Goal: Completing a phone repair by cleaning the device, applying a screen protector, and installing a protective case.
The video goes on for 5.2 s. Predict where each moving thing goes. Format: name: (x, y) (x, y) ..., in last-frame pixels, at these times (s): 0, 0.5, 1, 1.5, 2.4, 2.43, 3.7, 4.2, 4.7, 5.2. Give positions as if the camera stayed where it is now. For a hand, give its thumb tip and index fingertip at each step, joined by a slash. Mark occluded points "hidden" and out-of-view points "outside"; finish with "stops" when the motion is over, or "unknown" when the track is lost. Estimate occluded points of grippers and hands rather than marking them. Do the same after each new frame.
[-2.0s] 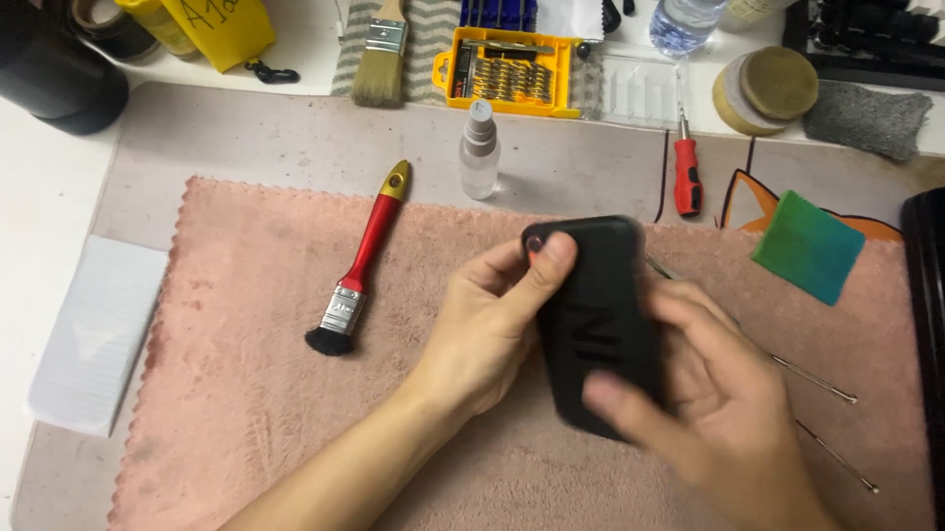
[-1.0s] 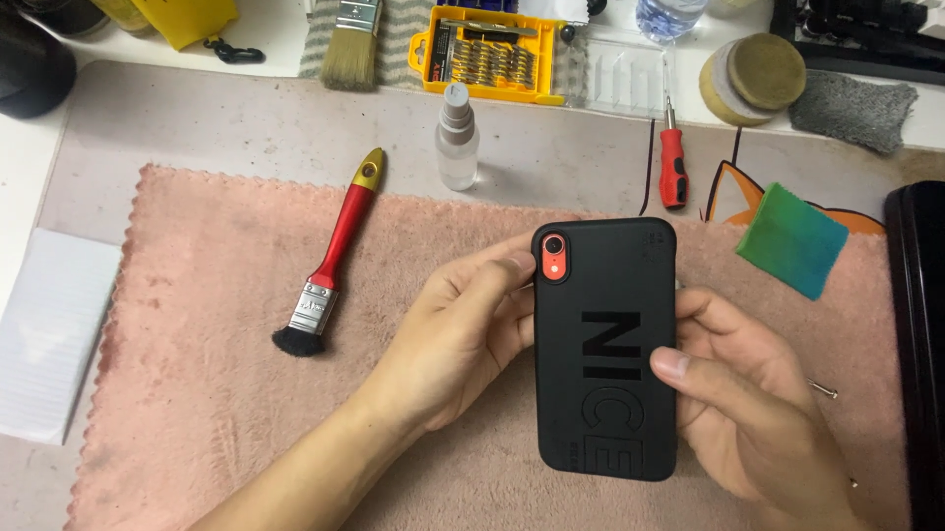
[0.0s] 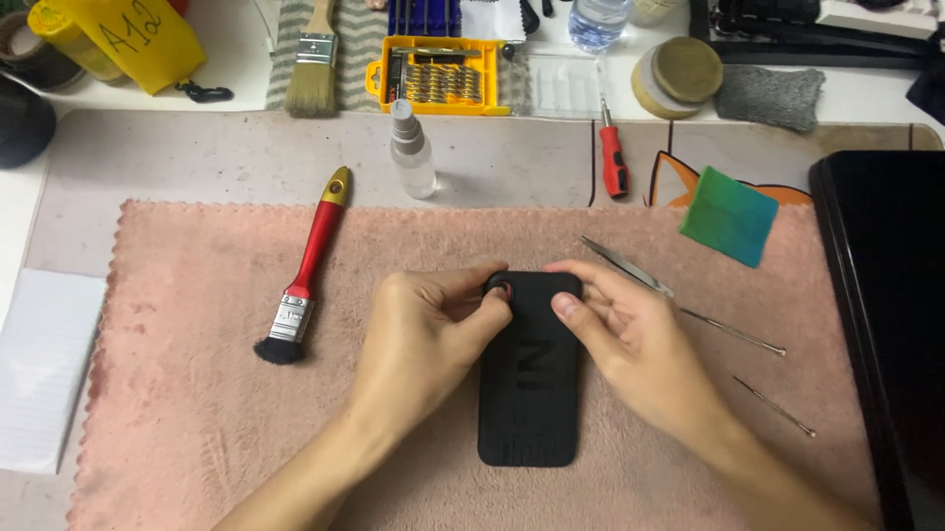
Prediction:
black NICE phone case: (529, 369) (529, 370) (405, 359) (420, 365) stops
small clear spray bottle: (412, 152) (412, 152) (412, 152) (412, 152) (412, 152) (412, 152) (465, 150) (599, 215) (649, 306) (636, 315)
left hand: (504, 295)/(509, 270) (498, 307)/(505, 294) (365, 291)/(363, 252) (510, 478)/(515, 326) (497, 484)/(515, 315) (497, 482)/(515, 315) (468, 359)/(466, 325) (441, 288)/(426, 295) (513, 461)/(508, 306) (543, 444)/(531, 264)
right hand: (557, 305)/(539, 272) (563, 311)/(540, 282) (578, 323)/(547, 302) (651, 317)/(628, 289) (595, 266)/(576, 247) (594, 268)/(575, 250) (440, 202)/(464, 79) (590, 213)/(608, 129) (626, 307)/(607, 262) (616, 307)/(595, 266)

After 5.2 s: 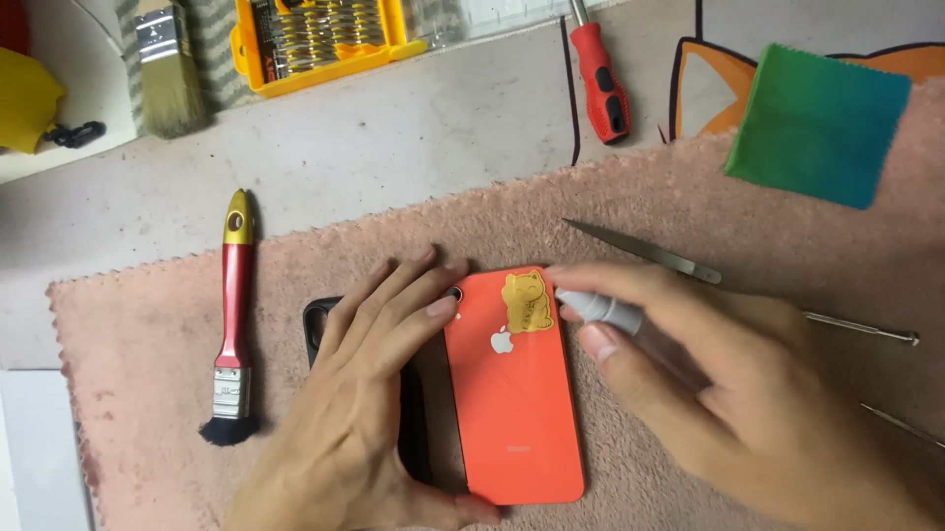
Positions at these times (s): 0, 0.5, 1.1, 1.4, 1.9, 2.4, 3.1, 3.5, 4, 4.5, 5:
coral iPhone: (514, 386) (514, 386) (514, 386) (514, 386) (514, 386) (514, 386) (514, 386) (514, 386) (477, 391) (509, 372) (515, 362)
black NICE phone case: (391, 406) (391, 406) (391, 406) (391, 406) (391, 406) (374, 407) (395, 379) (387, 373) (532, 354) (517, 367) (509, 370)
small clear spray bottle: (638, 332) (641, 330) (658, 362) (650, 329) (663, 313) (265, 183) (231, 179) stops
left hand: (517, 527)/(455, 305) outside/(432, 306) outside/(401, 313) outside/(398, 287) (418, 518)/(407, 334) outside/(250, 386) (151, 370)/(170, 357) (200, 391)/(221, 370) outside/(354, 378) outside/(385, 362) outside/(395, 357)
right hand: (593, 344)/(559, 280) (613, 334)/(569, 275) (633, 325)/(583, 270) (621, 320)/(585, 256) (640, 293)/(611, 208) (189, 205)/(174, 159) outside/(297, 327) outside/(259, 351) outside/(447, 322) outside/(455, 321) (546, 519)/(441, 353)

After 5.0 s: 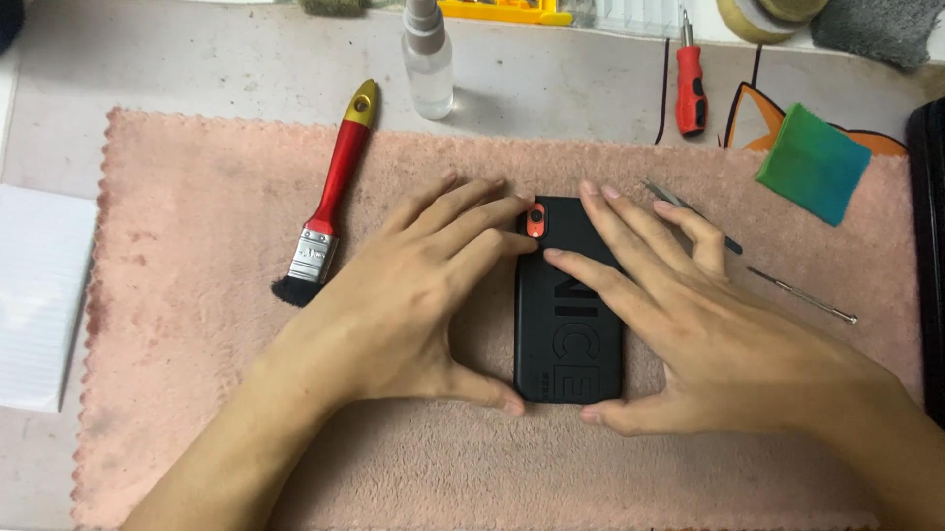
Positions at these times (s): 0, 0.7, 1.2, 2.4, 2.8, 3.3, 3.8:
green-blue cleaning cloth: (814, 165) (814, 165) (814, 165) (651, 326) (591, 326) (625, 318) (588, 249)
left hand: (524, 427)/(534, 238) (553, 429)/(536, 295) (549, 424)/(555, 278) (594, 348)/(595, 265) (564, 329)/(564, 303) (523, 281)/(542, 271) (531, 283)/(503, 252)
right hand: (587, 426)/(550, 256) (591, 415)/(572, 330) (607, 418)/(578, 342) (714, 275)/(692, 279) (579, 337)/(582, 296) (608, 292)/(602, 261) (552, 232)/(537, 217)

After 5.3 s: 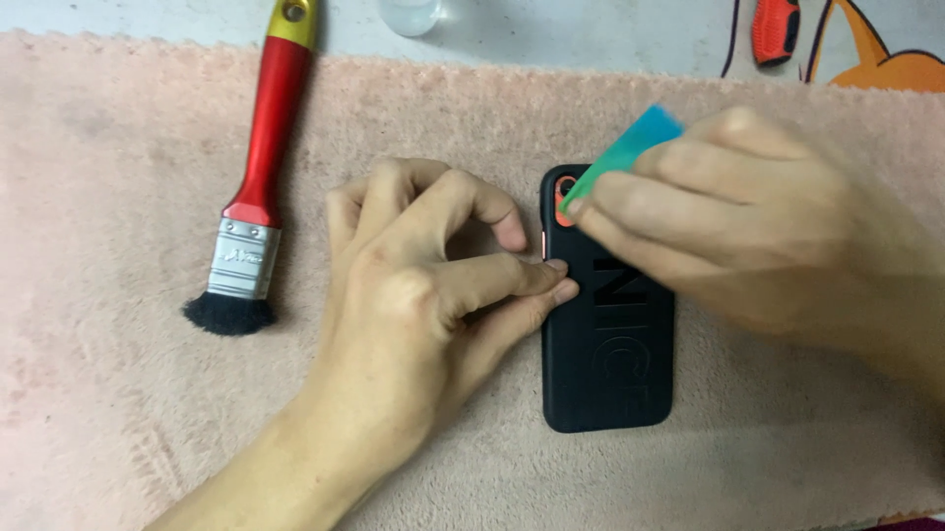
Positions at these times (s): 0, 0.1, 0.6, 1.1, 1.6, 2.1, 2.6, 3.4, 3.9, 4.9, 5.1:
green-blue cleaning cloth: (620, 155) (626, 142) (607, 149) (608, 165) (616, 137) (620, 141) (628, 135) (635, 138) (633, 146) (645, 148) (847, 165)
right hand: (624, 226)/(590, 202) (626, 203)/(595, 185) (594, 195)/(572, 194) (591, 206)/(585, 210) (596, 185)/(586, 178) (596, 192)/(587, 174) (590, 194)/(591, 179) (594, 182)/(594, 176) (594, 206)/(590, 179) (635, 194)/(619, 181) (801, 138)/(781, 126)

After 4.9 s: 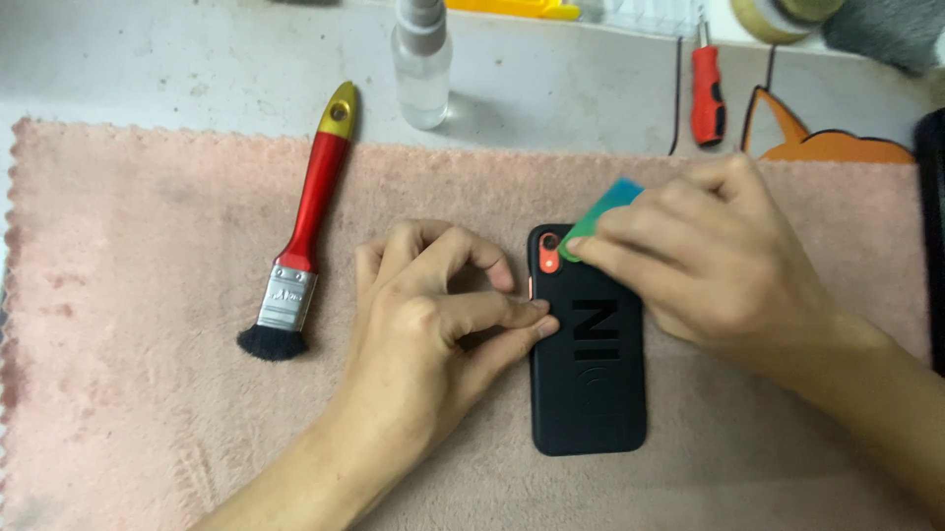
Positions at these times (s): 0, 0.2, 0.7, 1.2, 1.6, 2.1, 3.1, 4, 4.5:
coral iPhone: (586, 339) (587, 341) (553, 321) (541, 312) (565, 327) (583, 340) (567, 333) (524, 370) (549, 369)
black NICE phone case: (586, 339) (587, 341) (553, 321) (541, 312) (565, 327) (583, 340) (567, 333) (491, 371) (523, 372)
green-blue cleaning cloth: (600, 215) (745, 230) (853, 176) (808, 119) (828, 119) stops
left hand: (558, 329)/(548, 322) (558, 328)/(547, 323) (523, 320)/(525, 303) (516, 309)/(507, 299) (538, 326)/(538, 307) (538, 325)/(543, 277) (571, 366)/(574, 274) (496, 312)/(605, 323) (535, 324)/(602, 328)
right hand: (592, 251)/(581, 241) (716, 208)/(700, 200) (892, 126)/(865, 113) (831, 79)/(822, 51) (828, 149)/(866, 79) (700, 311)/(650, 254) (627, 342)/(616, 276) outside/(647, 217) outside/(666, 235)

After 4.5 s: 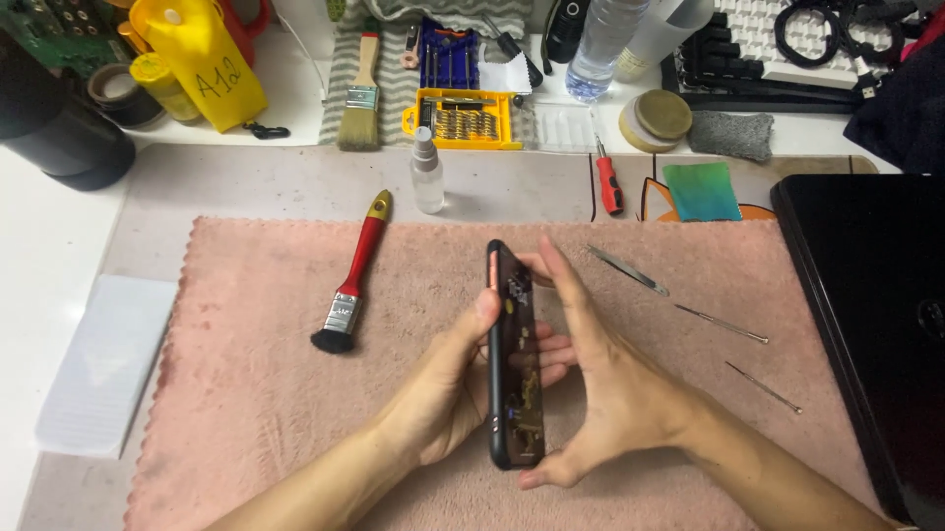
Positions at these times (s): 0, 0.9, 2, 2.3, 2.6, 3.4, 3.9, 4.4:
coral iPhone: (517, 355) (542, 331) stops
black NICE phone case: (499, 358) (542, 331) stops
metal tweezers: (631, 271) (620, 266) (552, 218) stops
thin silver precision screwdriver: (723, 323) (723, 323) (723, 323) (712, 311) (707, 316) (735, 303) stops
left hand: (490, 296)/(545, 319) (523, 462)/(532, 262) (538, 424)/(538, 241) (538, 431)/(538, 244) (534, 408)/(523, 246) (523, 273)/(533, 271) (496, 258)/(500, 324) (480, 306)/(488, 298)
right hand: (526, 484)/(549, 240) (633, 301)/(626, 266) (686, 286)/(679, 279) (702, 307)/(693, 311) (691, 306)/(686, 305) (650, 284)/(605, 278) (668, 251)/(634, 307) (602, 290)/(592, 278)

